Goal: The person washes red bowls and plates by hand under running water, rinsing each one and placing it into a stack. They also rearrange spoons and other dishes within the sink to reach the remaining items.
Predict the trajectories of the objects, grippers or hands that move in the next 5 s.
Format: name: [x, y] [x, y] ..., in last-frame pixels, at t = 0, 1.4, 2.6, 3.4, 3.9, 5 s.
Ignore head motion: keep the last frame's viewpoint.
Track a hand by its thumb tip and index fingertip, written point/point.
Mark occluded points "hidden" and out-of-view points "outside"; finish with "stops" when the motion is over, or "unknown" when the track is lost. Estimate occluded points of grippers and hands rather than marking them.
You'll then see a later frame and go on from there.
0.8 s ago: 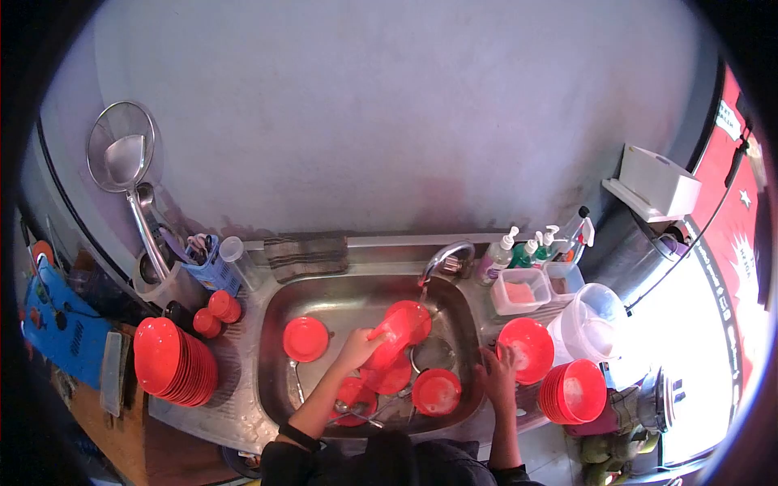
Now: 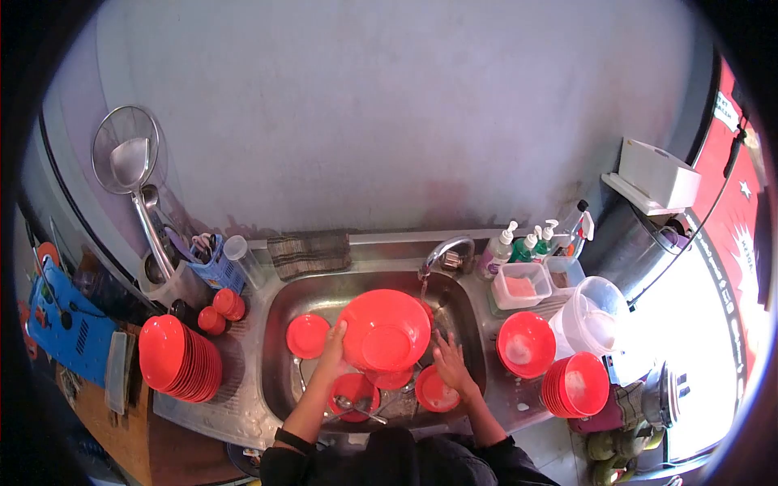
large red bowl: [384, 330] [399, 296] [158, 330] [160, 349] stops
large red bowl: [526, 344] [526, 344] [526, 344] [525, 345] [519, 334] [412, 304]
left hand: [343, 319]/[356, 317] [384, 300]/[385, 291] [175, 369]/[168, 352] [181, 378]/[170, 359] [243, 346]/[241, 333] [398, 318]/[398, 312]
right hand: [436, 351]/[435, 333] [444, 320]/[437, 317] [506, 372]/[512, 368] [511, 365]/[510, 359] [503, 361]/[505, 355] [425, 312]/[423, 310]

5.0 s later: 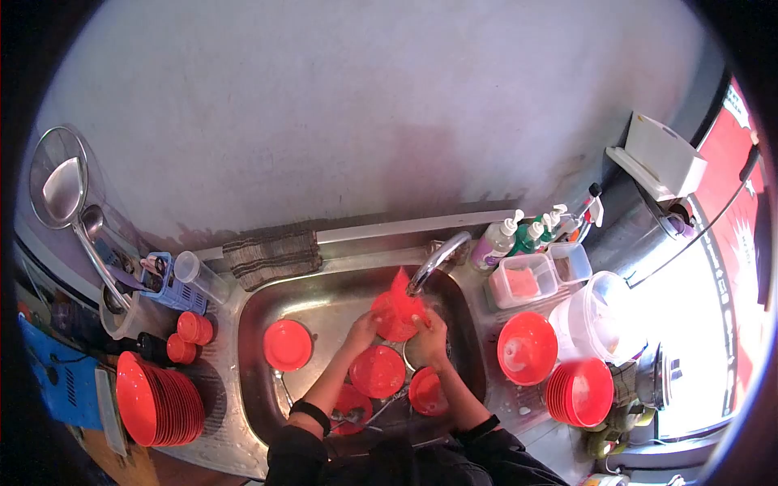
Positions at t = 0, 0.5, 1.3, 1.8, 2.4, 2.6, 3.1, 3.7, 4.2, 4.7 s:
large red bowl: [399, 306] [417, 310] [403, 307] [389, 318] [403, 302] [397, 309] [414, 317] [419, 316] [399, 327] [395, 335]
left hand: [384, 323]/[383, 314] [375, 309]/[385, 308] [421, 343]/[420, 330] [408, 331]/[403, 302] [374, 326]/[355, 309] [381, 334]/[373, 320] [365, 332]/[367, 322] [364, 327]/[376, 325] [360, 327]/[368, 319] [402, 368]/[395, 334]
right hand: [415, 320]/[413, 316] [456, 311]/[441, 304] [424, 310]/[416, 308] [412, 341]/[397, 330] [413, 325]/[418, 309] [408, 328]/[408, 316] [430, 338]/[442, 310] [435, 336]/[445, 317] [421, 343]/[417, 331] [422, 330]/[410, 318]

